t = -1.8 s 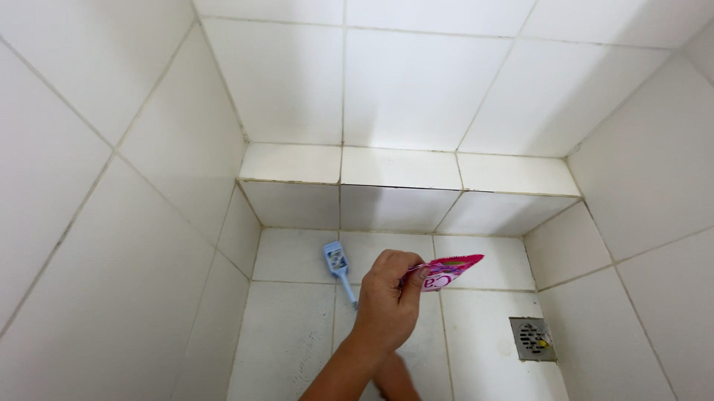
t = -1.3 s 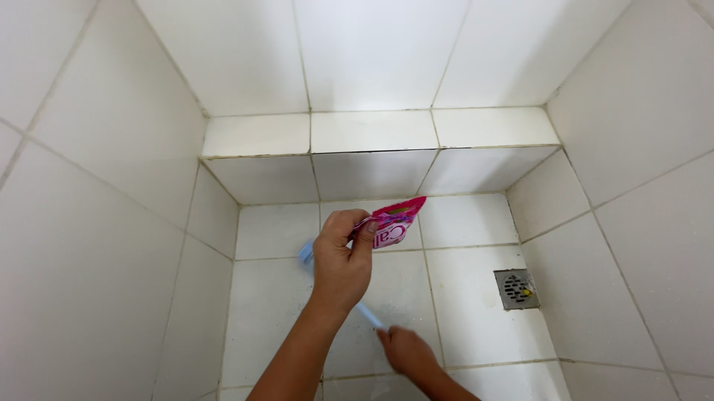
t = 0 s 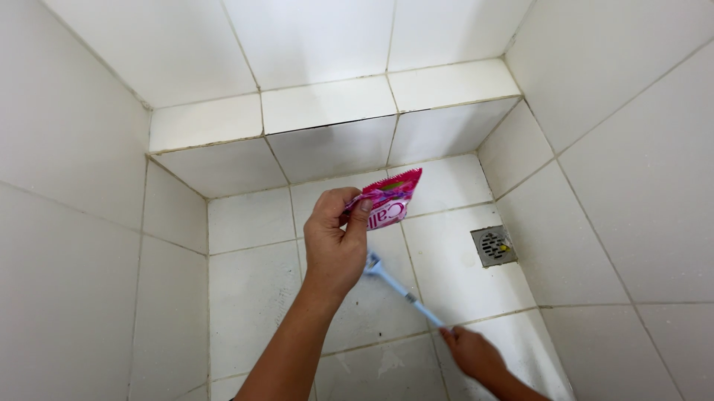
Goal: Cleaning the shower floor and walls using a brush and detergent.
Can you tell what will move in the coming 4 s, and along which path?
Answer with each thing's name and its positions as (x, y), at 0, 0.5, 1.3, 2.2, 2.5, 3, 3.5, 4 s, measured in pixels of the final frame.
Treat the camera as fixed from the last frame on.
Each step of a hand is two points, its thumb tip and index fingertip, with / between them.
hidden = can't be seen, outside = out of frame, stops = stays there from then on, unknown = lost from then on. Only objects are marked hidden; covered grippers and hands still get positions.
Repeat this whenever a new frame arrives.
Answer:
light blue long-handled scrub brush: (406, 294) (364, 283) (331, 295) (339, 286) (310, 299) (299, 283) (296, 291) (283, 279)
pink detergent sachet: (387, 202) (362, 203) (316, 206) (315, 210) (287, 198) (332, 210) (475, 288) (469, 275)
left hand: (366, 201)/(365, 197) (341, 203)/(339, 198) (294, 207)/(294, 201) (291, 212)/(290, 209) (267, 204)/(268, 197) (309, 220)/(308, 209) (445, 291)/(445, 286) (443, 280)/(445, 274)
right hand: (439, 330)/(452, 348) (395, 311)/(402, 335) (369, 332)/(387, 349) (362, 310)/(378, 321) (351, 323)/(369, 337) (354, 312)/(369, 321) (332, 314)/(350, 327) (315, 307)/(330, 325)

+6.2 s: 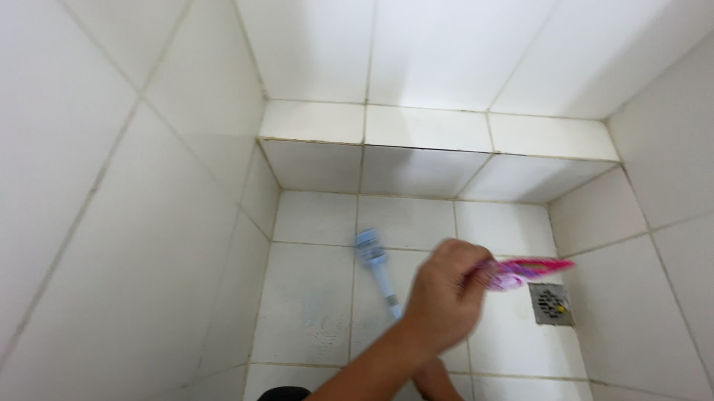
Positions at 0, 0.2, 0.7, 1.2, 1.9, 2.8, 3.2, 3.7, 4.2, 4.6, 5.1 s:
light blue long-handled scrub brush: hidden (426, 319) (458, 311) (538, 310) (485, 321) (467, 343) (501, 351) (478, 337) (486, 336) (481, 318) (508, 320)
pink detergent sachet: (518, 272) (479, 239) (485, 242) (493, 243) (533, 277) (523, 265) (539, 280) (535, 278) (536, 305) (519, 292) (538, 300)
left hand: (486, 266)/(488, 263) (458, 241)/(459, 236) (463, 235)/(461, 232) (474, 239)/(470, 238) (510, 266)/(507, 265) (502, 260)/(499, 259) (516, 273)/(514, 271) (515, 274)/(514, 273) (517, 295)/(521, 289) (502, 285)/(505, 280) (514, 290)/(516, 285)

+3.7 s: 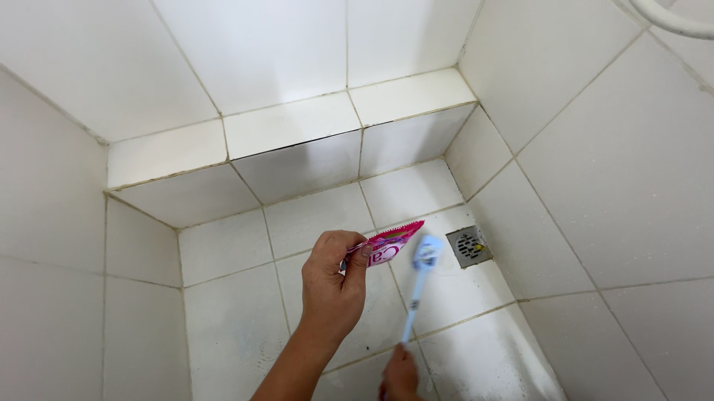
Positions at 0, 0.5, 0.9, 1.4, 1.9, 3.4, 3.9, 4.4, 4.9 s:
light blue long-handled scrub brush: (416, 299) (428, 292) (410, 281) (431, 273) (406, 248) (403, 234) (373, 226) (420, 212) (417, 243)
pink detergent sachet: (387, 245) (401, 269) (387, 261) (402, 263) (402, 268) (358, 244) (369, 246) stops
left hand: (368, 249)/(367, 248) (382, 266)/(384, 259) (369, 261)/(370, 255) (378, 262)/(378, 257) (380, 269)/(382, 265) (340, 245)/(337, 243) (349, 247)/(346, 247) stops
right hand: (406, 344)/(397, 356) (403, 327)/(397, 336) (395, 320)/(385, 331) (418, 313)/(407, 324) (405, 291)/(398, 305) (415, 270)/(414, 284) (407, 262)/(408, 252) (437, 247)/(439, 242) (427, 283)/(431, 278)

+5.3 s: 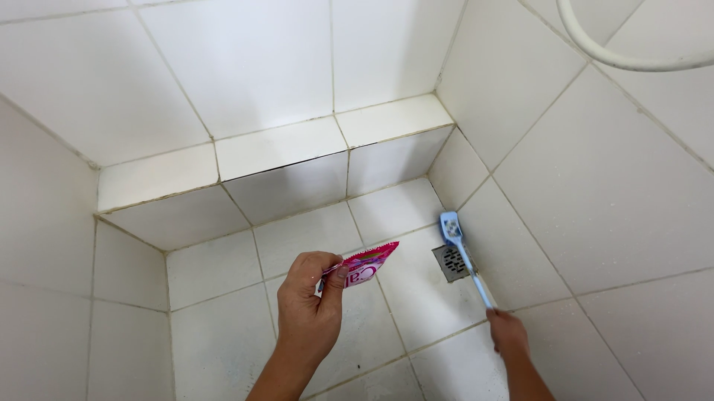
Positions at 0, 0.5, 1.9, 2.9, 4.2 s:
light blue long-handled scrub brush: (469, 265) (361, 286) (362, 263) (374, 271) (381, 287)
pink detergent sachet: (364, 265) (363, 266) (331, 250) (337, 251) (340, 251)
left hand: (343, 267)/(341, 263) (345, 267)/(342, 265) (309, 253)/(307, 252) (316, 252)/(315, 252) (319, 253)/(317, 252)
right hand: (487, 309)/(490, 309) (368, 309)/(369, 320) (368, 300)/(371, 312) (376, 312)/(378, 332) (400, 321)/(403, 340)

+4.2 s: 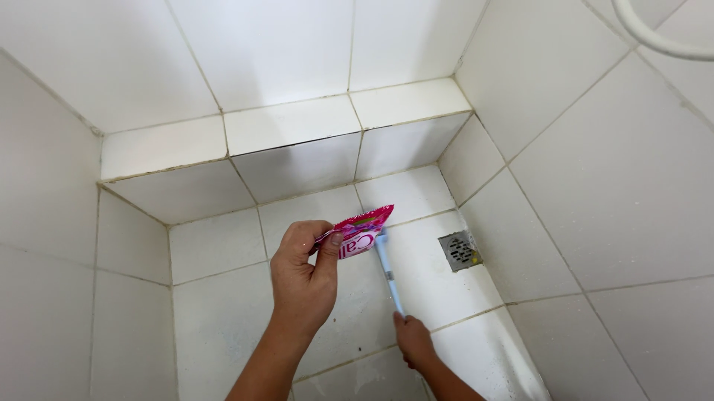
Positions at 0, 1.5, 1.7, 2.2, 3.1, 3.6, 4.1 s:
light blue long-handled scrub brush: (388, 272) (416, 254) (359, 301) (417, 288) (422, 335) (418, 318) (411, 319)
pink detergent sachet: (358, 233) (353, 235) (366, 232) (371, 233) (378, 245) (369, 244) (372, 248)
left hand: (337, 233)/(335, 232) (335, 235)/(333, 234) (345, 233)/(343, 231) (349, 233)/(346, 232) (356, 242)/(356, 239) (349, 243)/(350, 242) (353, 247)/(354, 244)
right hand: (405, 307)/(406, 325) (410, 297)/(412, 315) (383, 337)/(390, 352) (444, 323)/(453, 338) (473, 360)/(489, 360) (467, 340)/(481, 343) (457, 346)/(472, 346)

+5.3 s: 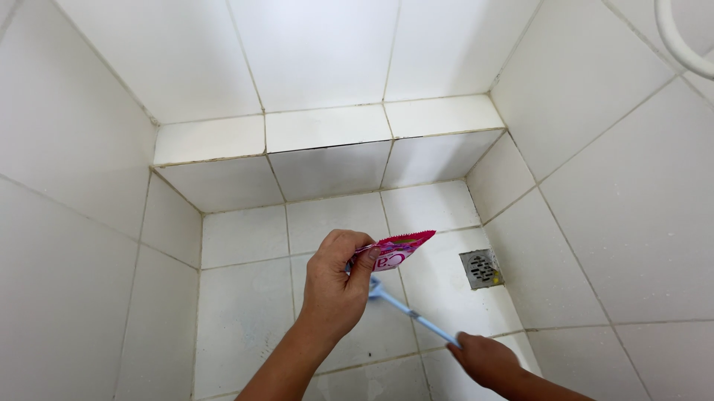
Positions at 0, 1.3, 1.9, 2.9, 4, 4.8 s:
light blue long-handled scrub brush: (411, 313) (426, 237) (409, 253) (370, 273) (471, 259) (420, 255)
right hand: (452, 341)/(468, 345) (449, 275)/(460, 288) (440, 289)/(452, 299) (391, 288)/(391, 304) (466, 292)/(455, 310) (432, 290)/(425, 309)

